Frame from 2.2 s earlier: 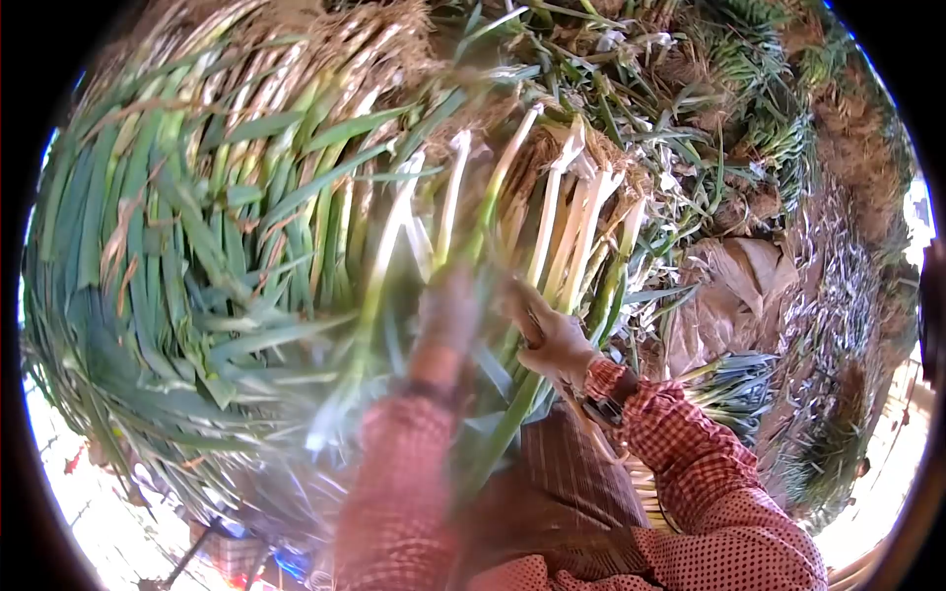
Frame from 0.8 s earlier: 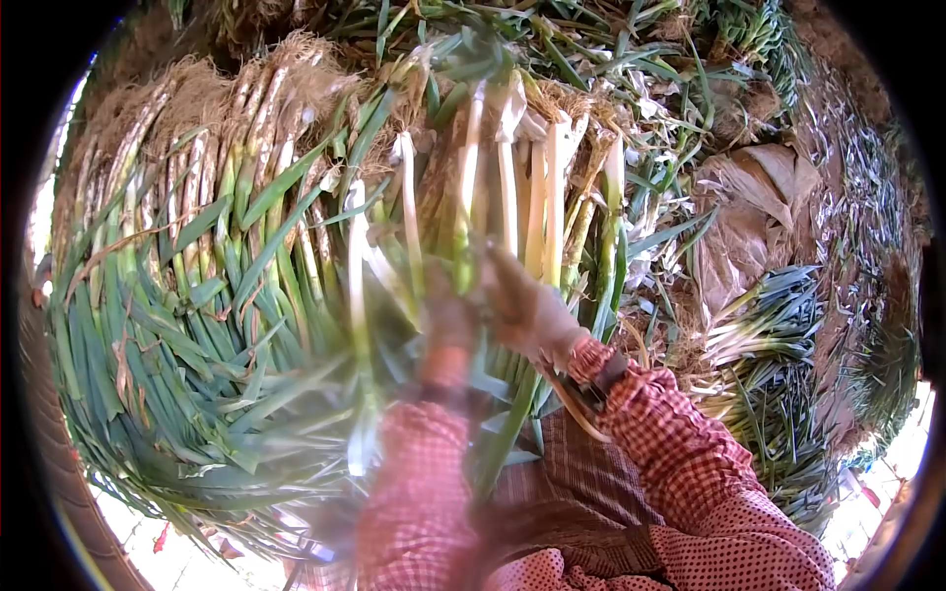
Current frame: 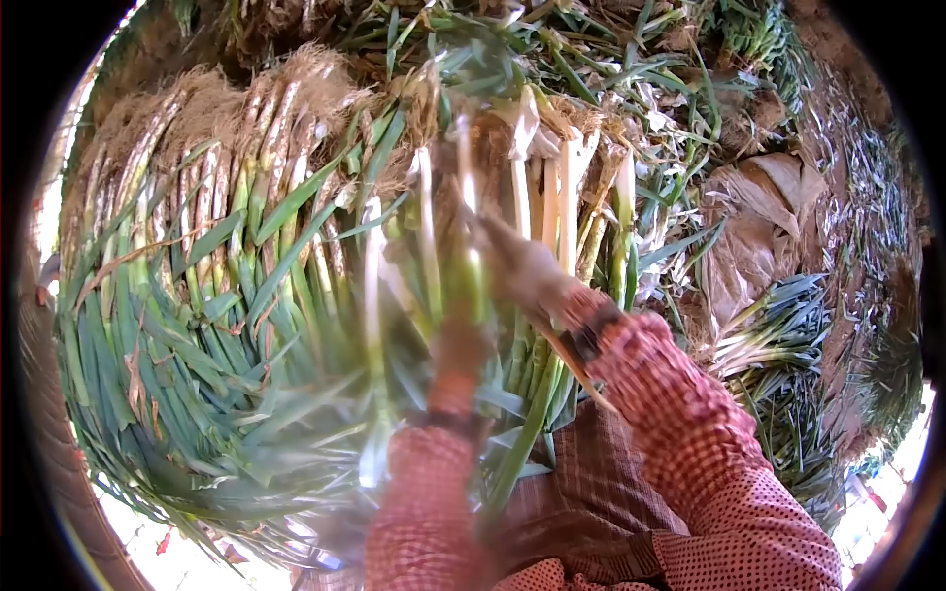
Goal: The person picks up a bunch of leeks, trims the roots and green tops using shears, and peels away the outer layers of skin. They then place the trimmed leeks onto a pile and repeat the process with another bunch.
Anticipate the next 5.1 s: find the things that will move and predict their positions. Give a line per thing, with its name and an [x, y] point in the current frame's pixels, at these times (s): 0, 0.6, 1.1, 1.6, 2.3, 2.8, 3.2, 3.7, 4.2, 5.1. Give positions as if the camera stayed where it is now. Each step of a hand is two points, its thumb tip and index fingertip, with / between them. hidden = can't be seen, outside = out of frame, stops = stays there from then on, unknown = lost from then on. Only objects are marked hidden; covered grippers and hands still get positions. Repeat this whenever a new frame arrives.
shears with cord loop: [480, 236] [489, 362] [477, 377] [508, 292] [479, 224] [598, 241] [625, 257] [608, 246] [608, 246] hidden
bunch of peeled leeks: [544, 222] [544, 222] [544, 222] [544, 222] [544, 222] [525, 251] [543, 252] [533, 249] [441, 304] [479, 391]
slender white leek: [471, 259] [483, 276] [483, 276] [483, 276] [483, 276] hidden hidden hidden hidden hidden
white leek: [372, 310] [373, 315] [215, 206] [434, 270] [456, 260] hidden hidden hidden hidden hidden
left hand: [493, 319]/[472, 291] [368, 272]/[349, 272] [229, 220]/[238, 222] [447, 281]/[428, 278] [483, 291]/[453, 268] [504, 262]/[483, 243] [554, 261]/[503, 247] [534, 244]/[498, 244] [442, 363]/[449, 330] [477, 411]/[487, 388]
right hand: [489, 286]/[490, 218] [513, 399]/[481, 325] [512, 412]/[477, 348] [520, 337]/[519, 263] [492, 279]/[489, 215] [583, 289]/[611, 227] [609, 303]/[635, 245] [523, 290]/[539, 279] [497, 297]/[531, 237] [525, 210]/[526, 221]

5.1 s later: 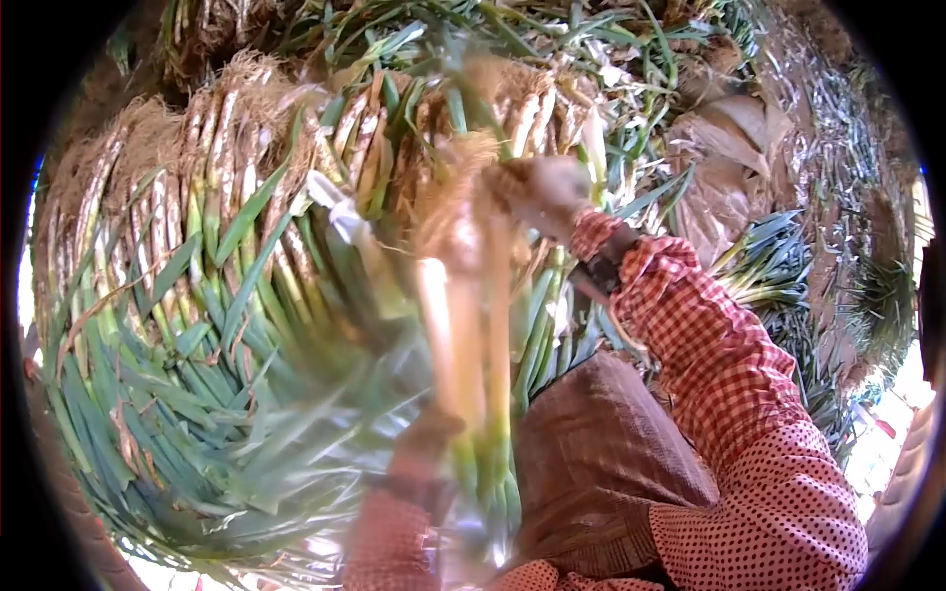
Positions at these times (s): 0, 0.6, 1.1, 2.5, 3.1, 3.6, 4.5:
bunch of peeled leeks: [470, 377] [481, 398] [447, 383] [506, 391] [521, 388] [552, 419] [504, 452]
left hand: [472, 398]/[478, 371] [511, 433]/[510, 397] [486, 440]/[491, 401] [554, 441]/[529, 404] [565, 450]/[532, 413] [574, 464]/[542, 418] [466, 484]/[492, 453]
right hand: [488, 178]/[491, 190] [566, 129]/[562, 126] [533, 120]/[525, 96] [527, 102]/[537, 109] [568, 152]/[564, 144] [559, 200]/[540, 191] [448, 456]/[450, 443]

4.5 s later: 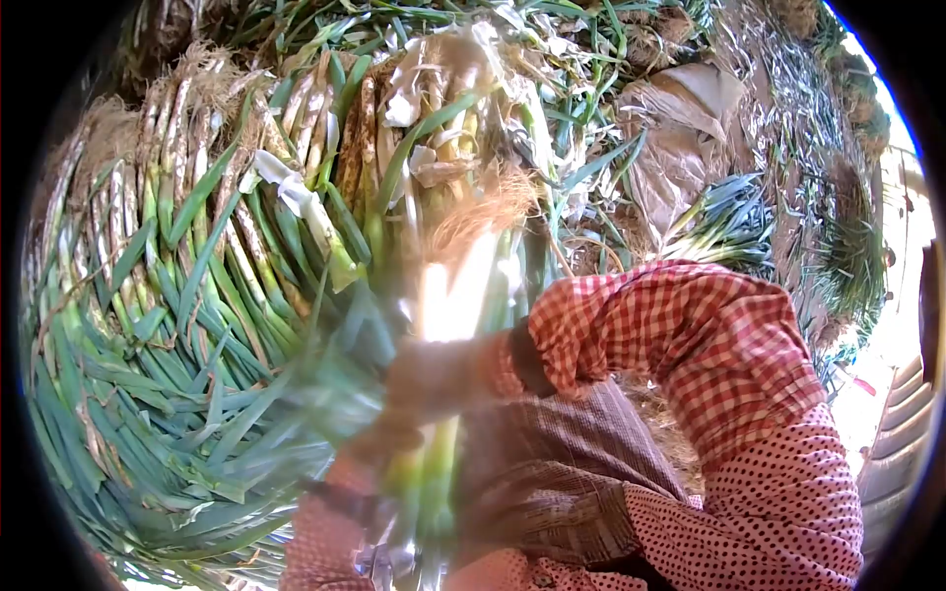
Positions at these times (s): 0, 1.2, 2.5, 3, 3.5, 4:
shears with cord loop: hidden [522, 163] [522, 163] [522, 163] [522, 163] [640, 189]
bunch of peeled leeks: [440, 369] [591, 328] [770, 269] [774, 276] [726, 249] [726, 249]
thin small leek: hidden hidden [411, 307] [411, 307] [411, 307] [404, 326]
left hand: [425, 444]/[453, 414] [378, 70]/[351, 73] [353, 21]/[333, 17] [490, 296]/[480, 286] [482, 304]/[451, 268] [466, 310]/[477, 303]
right hand: [406, 418]/[406, 404] [623, 427]/[611, 406] [733, 404]/[703, 376] [746, 288]/[752, 301] [561, 236]/[580, 192] [642, 243]/[645, 221]

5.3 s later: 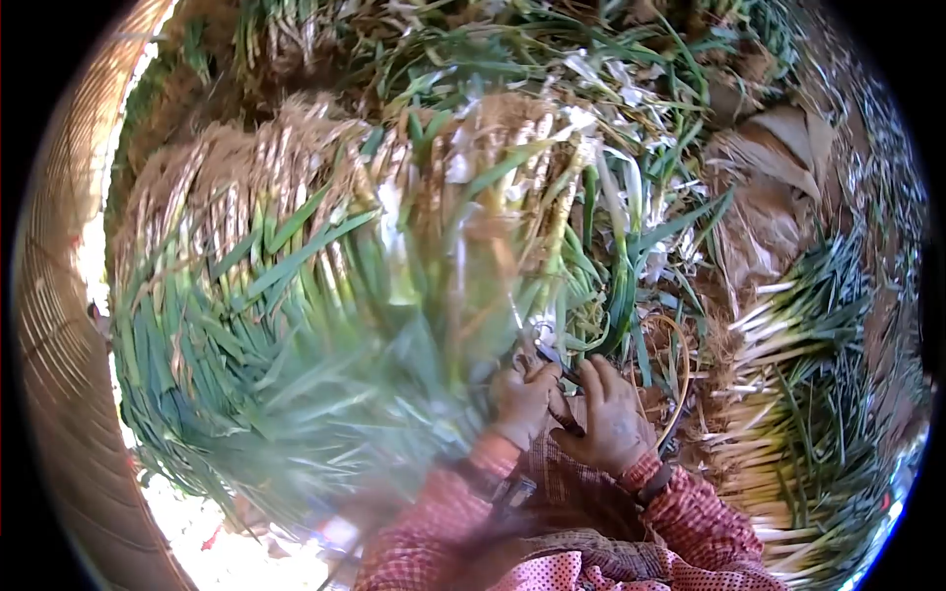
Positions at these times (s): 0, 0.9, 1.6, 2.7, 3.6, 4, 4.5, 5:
shears with cord loop: [538, 362] [529, 329] [518, 338] [494, 329] hidden hidden [488, 338] [442, 338]
left hand: [550, 365]/[544, 361] [361, 154]/[375, 155] [279, 173]/[301, 161] [312, 258]/[279, 245] [178, 263]/[155, 272] [189, 264]/[166, 268] [161, 289]/[139, 298] [183, 310]/[175, 303]
right hand: [563, 423]/[590, 358] [542, 382]/[554, 321] [515, 381]/[532, 321] [499, 402]/[514, 327] [485, 384]/[511, 299] [500, 395]/[520, 301] [487, 393]/[516, 312] [440, 391]/[473, 312]

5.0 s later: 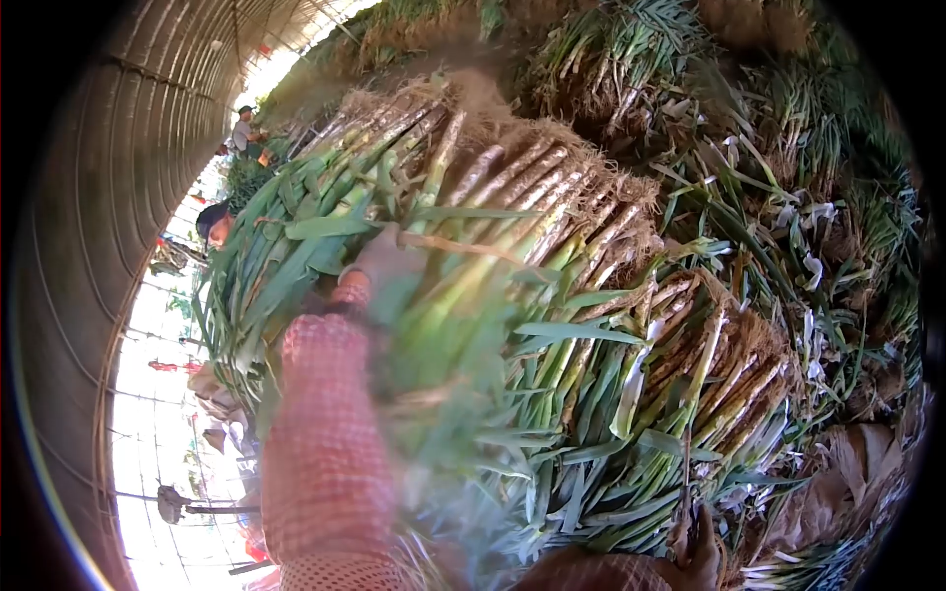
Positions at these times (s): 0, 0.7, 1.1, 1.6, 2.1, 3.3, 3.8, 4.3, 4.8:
shears with cord loop: [684, 510] [699, 493] [694, 506] [687, 522] [693, 453] [687, 433] [696, 471] [649, 556] [695, 481]
long leafy leek: hidden hidden hidden [685, 434] [661, 441] [641, 415] [654, 408] stops
muddy brown leek: hidden hidden [466, 307] [535, 449] [616, 399] stops
thick leafy leek: hidden hidden hidden hidden hidden hidden [671, 445] [658, 464] [666, 455]
left hand: [421, 261]/[402, 235] [655, 480]/[647, 440] [491, 339]/[447, 297] [521, 559]/[517, 550] [645, 479]/[633, 459] [602, 473]/[609, 456] [651, 485]/[653, 461] [639, 467]/[633, 466] [655, 483]/[651, 468]
right hand: [668, 545]/[703, 501] [685, 544]/[710, 500] [681, 554]/[700, 509] [673, 564]/[698, 518] [677, 484]/[703, 445] [671, 464]/[691, 427] [681, 500]/[714, 464] [639, 584]/[663, 547] [679, 506]/[708, 471]

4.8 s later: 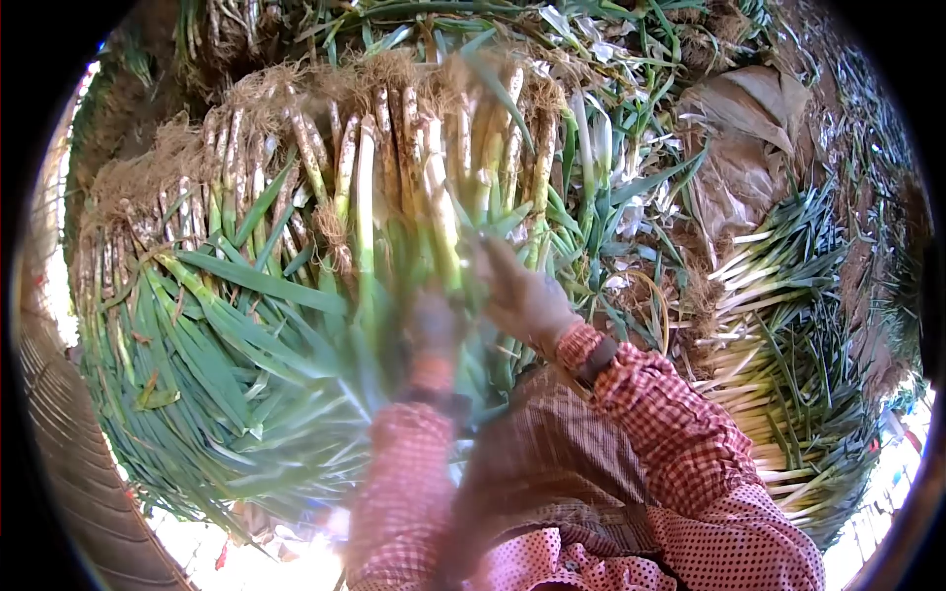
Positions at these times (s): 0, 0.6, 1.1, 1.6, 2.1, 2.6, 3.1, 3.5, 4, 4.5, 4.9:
shears with cord loop: [482, 263] [541, 290] [528, 245] [450, 234] [465, 212] [499, 312] [435, 210] [488, 333] [491, 352] [478, 313] [464, 251]
thick leafy leek: [446, 259] [478, 152] [473, 189] stops
leafy leek: hidden hidden [425, 211] [417, 218] [433, 217] [461, 227] [438, 216] stops
left hand: [459, 294]/[440, 284] [488, 145]/[473, 138] [337, 29]/[345, 46] [440, 254]/[413, 253] [453, 263]/[431, 259] [483, 281]/[469, 271] [434, 272]/[418, 264] [425, 282]/[421, 267] [412, 274]/[406, 263] [419, 271]/[423, 264] [415, 266]/[419, 265]
right hand: [488, 303]/[494, 239] [544, 339]/[554, 269] [527, 286]/[544, 219] [459, 273]/[466, 215] [472, 264]/[484, 198] [501, 346]/[492, 274] [441, 244]/[446, 191] [513, 388]/[508, 310] [502, 390]/[494, 320] [493, 355]/[489, 288] [476, 298]/[474, 229]

